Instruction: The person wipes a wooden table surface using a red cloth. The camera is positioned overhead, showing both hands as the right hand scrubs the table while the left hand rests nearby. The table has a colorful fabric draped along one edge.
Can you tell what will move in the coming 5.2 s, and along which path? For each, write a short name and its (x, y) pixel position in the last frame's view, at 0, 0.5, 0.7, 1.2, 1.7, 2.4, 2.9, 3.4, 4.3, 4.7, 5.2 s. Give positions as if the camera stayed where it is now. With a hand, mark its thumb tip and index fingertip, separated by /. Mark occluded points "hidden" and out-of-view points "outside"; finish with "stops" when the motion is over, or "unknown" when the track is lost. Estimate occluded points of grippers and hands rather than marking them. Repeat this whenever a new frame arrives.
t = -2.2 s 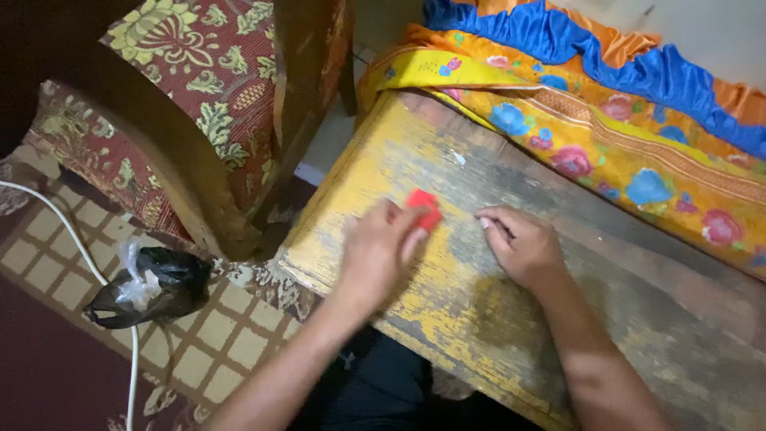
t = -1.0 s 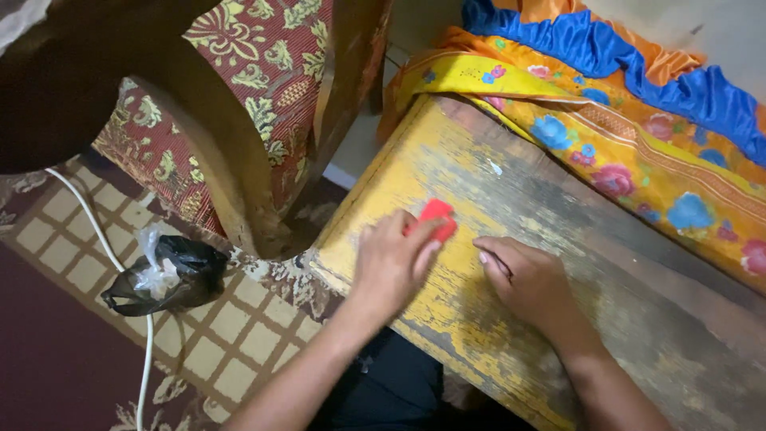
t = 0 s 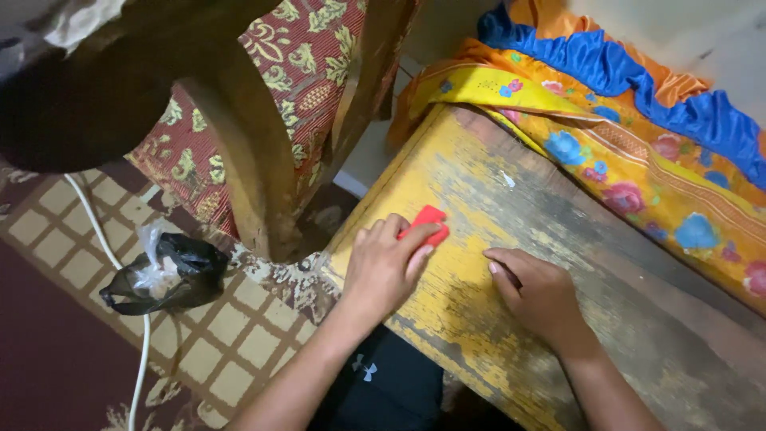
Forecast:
red cloth: (426, 227) (375, 193) (390, 199) (551, 267) (593, 287) (570, 283) (577, 286) (554, 287) (570, 292) (557, 285) (555, 246)
left hand: (433, 251)/(437, 232) (382, 214)/(380, 197) (392, 221)/(396, 198) (531, 281)/(555, 233) (581, 294)/(617, 249) (566, 286)/(593, 249) (568, 290)/(597, 258) (546, 296)/(577, 266) (547, 284)/(560, 275) (546, 281)/(570, 268) (530, 230)/(558, 219)
right hand: (493, 265)/(483, 253) (495, 258)/(490, 252) (513, 251)/(507, 244) (578, 280)/(583, 255) (593, 293)/(598, 285) (565, 298)/(574, 279) (569, 299)/(580, 278) (543, 304)/(556, 281) (555, 310)/(570, 289) (553, 312)/(555, 300) (550, 273)/(555, 254)

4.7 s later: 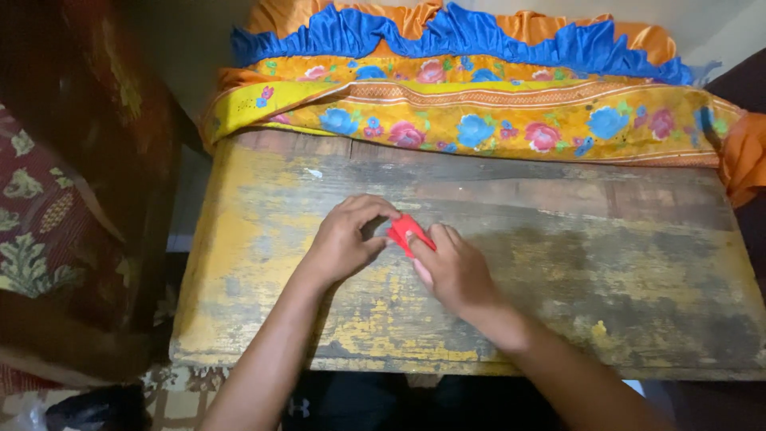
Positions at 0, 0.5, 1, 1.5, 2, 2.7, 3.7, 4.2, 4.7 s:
red cloth: (409, 236) (389, 205) (451, 204) (562, 235) (473, 208) (583, 215) (626, 236) (700, 255) (635, 267)
left hand: (390, 241)/(398, 220) (356, 206)/(370, 185) (379, 218)/(392, 198) (404, 243)/(415, 223) (425, 211)/(433, 197) (434, 213)/(455, 200) (542, 224)/(555, 219) (543, 229)/(555, 226) (547, 250)/(563, 250)
right hand: (418, 260)/(415, 249) (400, 229)/(392, 212) (459, 229)/(459, 209) (562, 256)/(573, 241) (476, 234)/(477, 215) (576, 227)/(589, 218) (616, 251)/(627, 232) (697, 270)/(710, 257) (635, 284)/(645, 259)

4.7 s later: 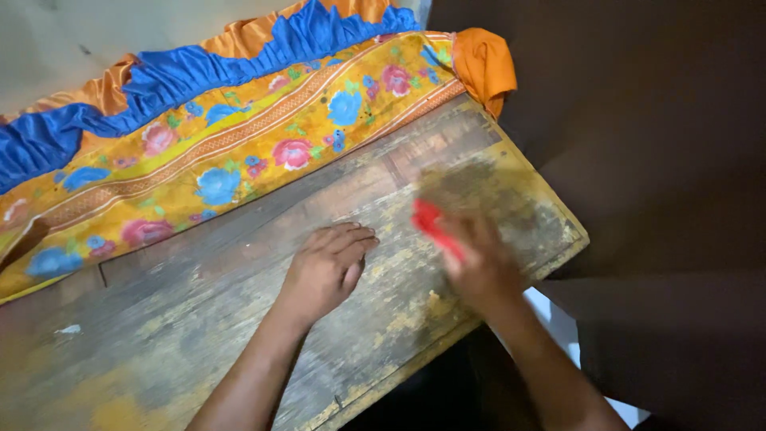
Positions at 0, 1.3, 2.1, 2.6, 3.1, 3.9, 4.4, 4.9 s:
red cloth: (436, 230) (505, 213) (500, 214) (477, 236) (523, 209) (499, 221) (443, 261) (554, 202)
left hand: (358, 259)/(373, 249) (337, 255)/(359, 216) (368, 263)/(381, 222) (378, 268)/(391, 232) (381, 269)/(392, 238) (387, 267)/(395, 243) (394, 284)/(400, 257) (391, 281)/(401, 255)
right hand: (446, 243)/(436, 220) (504, 226)/(513, 209) (502, 227)/(504, 209) (476, 258)/(485, 234) (523, 222)/(532, 207) (501, 236)/(506, 218) (445, 280)/(441, 262) (550, 219)/(565, 207)

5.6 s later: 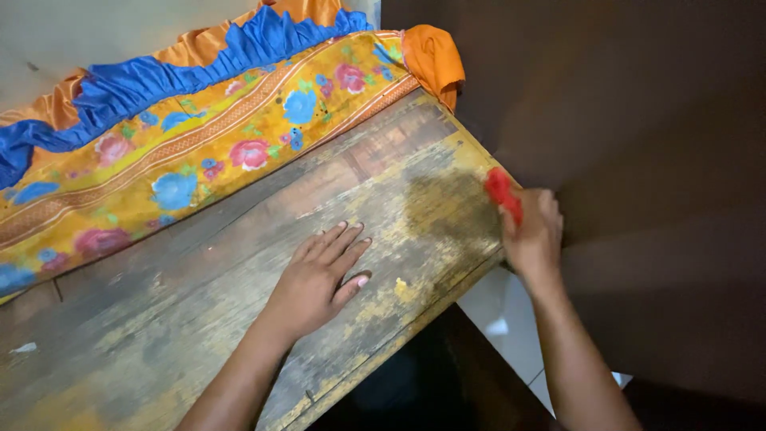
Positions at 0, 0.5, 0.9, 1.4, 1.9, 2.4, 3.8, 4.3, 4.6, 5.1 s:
red cloth: (503, 194) (425, 246) (504, 195) (417, 240) (489, 179) (404, 234) (473, 156) (390, 219) (454, 170) (392, 220)
left hand: (366, 280)/(368, 245) (359, 275)/(366, 246) (361, 273)/(368, 247) (361, 270)/(367, 247) (358, 267)/(366, 247) (353, 267)/(362, 245) (341, 253)/(353, 242) (343, 250)/(357, 238) (344, 252)/(355, 241) (339, 247)/(351, 234)
right hand: (504, 209)/(513, 195) (436, 267)/(430, 242) (504, 210)/(511, 198) (427, 254)/(424, 234) (491, 198)/(500, 181) (414, 253)/(407, 233) (477, 175)/(487, 159) (408, 241)/(398, 222) (460, 186)/(463, 164) (403, 242)/(395, 219)

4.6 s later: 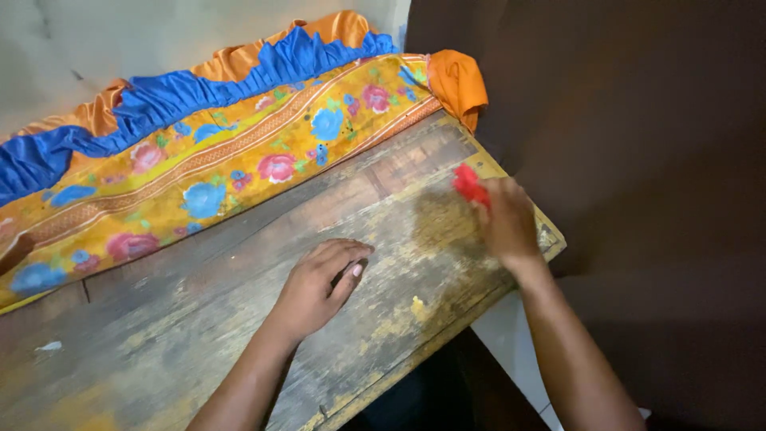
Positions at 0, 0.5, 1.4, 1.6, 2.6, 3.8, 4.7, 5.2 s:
red cloth: (470, 188) (408, 236) (412, 211) (367, 239) (398, 234) (430, 207) (377, 226) (487, 160)
left hand: (361, 265)/(372, 255) (356, 261)/(369, 248) (333, 244)/(339, 240) (328, 244)/(337, 238) (354, 260)/(364, 252) (350, 255)/(357, 247) (336, 242)/(342, 240) (353, 259)/(359, 249)
right hand: (476, 204)/(479, 183) (418, 258)/(411, 235) (418, 229)/(416, 206) (386, 254)/(378, 233) (417, 254)/(408, 237) (441, 228)/(438, 205) (381, 220)/(394, 238) (490, 179)/(499, 162)

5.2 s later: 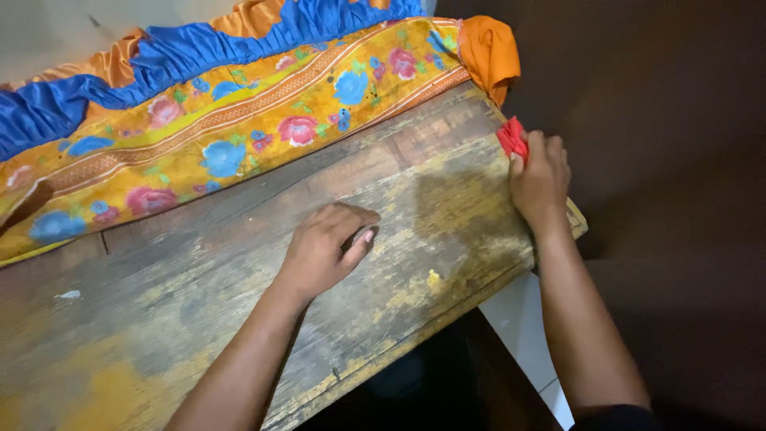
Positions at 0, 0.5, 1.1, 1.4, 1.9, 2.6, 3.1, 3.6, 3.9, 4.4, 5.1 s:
red cloth: (513, 140) (441, 210) (534, 177) (467, 230) (562, 176) (557, 205) (460, 268) (557, 214) (580, 203) (498, 242) (459, 229)
left hand: (372, 233)/(378, 223) (389, 251)/(394, 237) (390, 260)/(398, 237) (402, 272)/(412, 244) (399, 272)/(409, 245) (400, 273)/(413, 244) (408, 281)/(418, 253) (406, 278)/(415, 254) (401, 270)/(410, 248) (379, 241)/(382, 233) (375, 245)/(376, 242)
right hand: (515, 160)/(526, 143) (457, 230)/(448, 204) (533, 196)/(546, 183) (480, 258)/(474, 228) (561, 195)/(573, 178) (553, 221)/(570, 207) (468, 293)/(467, 260) (552, 230)/(566, 218) (573, 219)/(591, 201) (499, 262)/(507, 241) (461, 246)/(467, 222)

